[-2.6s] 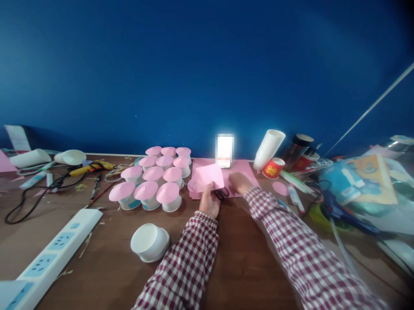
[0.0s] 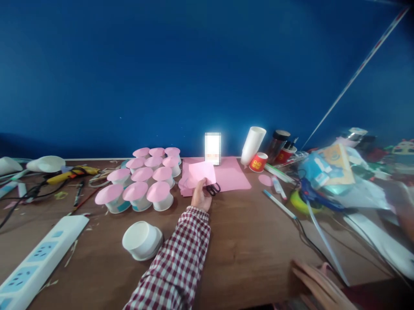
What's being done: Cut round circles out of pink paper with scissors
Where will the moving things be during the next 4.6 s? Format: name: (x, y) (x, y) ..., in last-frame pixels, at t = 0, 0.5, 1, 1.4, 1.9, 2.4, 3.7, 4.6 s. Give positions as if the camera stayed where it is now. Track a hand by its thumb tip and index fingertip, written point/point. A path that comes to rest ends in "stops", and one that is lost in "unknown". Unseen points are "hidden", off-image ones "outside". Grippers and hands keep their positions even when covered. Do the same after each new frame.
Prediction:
small pink paper square: (202, 173) (202, 174) (205, 174) (212, 175) (211, 176) (223, 181) (218, 178) (217, 179)
black-handled scissors: (212, 188) (212, 188) (212, 188) (219, 192) (229, 183) (245, 181) (235, 178) (234, 179)
left hand: (208, 177)/(206, 181) (208, 178)/(206, 181) (209, 177)/(209, 181) (215, 178)/(215, 182) (216, 181)/(215, 183) (224, 187)/(221, 187) (222, 183)/(218, 181) (221, 183)/(219, 183)
right hand: (292, 275)/(278, 253) (322, 282)/(297, 256) unknown

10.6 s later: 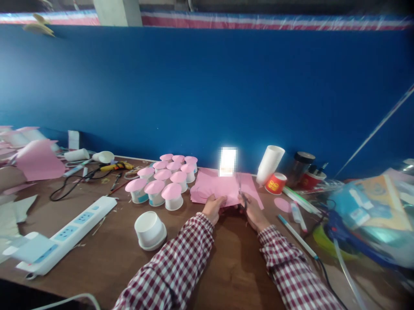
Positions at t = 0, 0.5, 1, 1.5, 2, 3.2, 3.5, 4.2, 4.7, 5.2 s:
left hand: (230, 195)/(229, 196) (230, 196)/(229, 196) (230, 195)/(230, 195) (228, 195)/(227, 195) (226, 194)/(226, 193) (227, 194)/(228, 194) (226, 194)/(227, 193) (226, 190)/(222, 192) (223, 189)/(219, 189) (223, 190)/(217, 189)

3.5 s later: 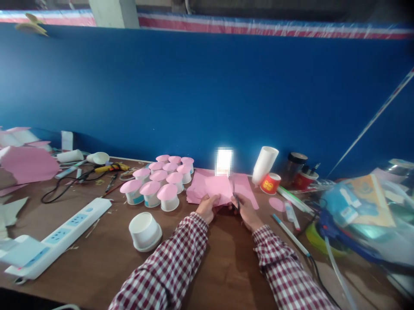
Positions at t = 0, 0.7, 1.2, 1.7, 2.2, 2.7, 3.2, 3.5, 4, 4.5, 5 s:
small pink paper square: (219, 189) (215, 186) (215, 187) (214, 187) (214, 186) (213, 184) (216, 185) (214, 183) (214, 182) (215, 184) (212, 181)
left hand: (221, 194)/(222, 193) (221, 190)/(217, 192) (218, 189)/(215, 189) (218, 191)/(213, 189) (215, 188)/(211, 189) (214, 188)/(212, 188) (219, 191)/(216, 186) (215, 189)/(212, 188) (214, 188)/(210, 189) stops
right hand: (230, 196)/(227, 195) (228, 198)/(229, 192) (228, 197)/(230, 192) (232, 195)/(236, 193) (229, 196)/(229, 190) (225, 201)/(224, 195) (227, 199)/(227, 192) (226, 199)/(228, 191) (226, 199)/(227, 190) (224, 201)/(226, 195) (225, 200)/(224, 194)

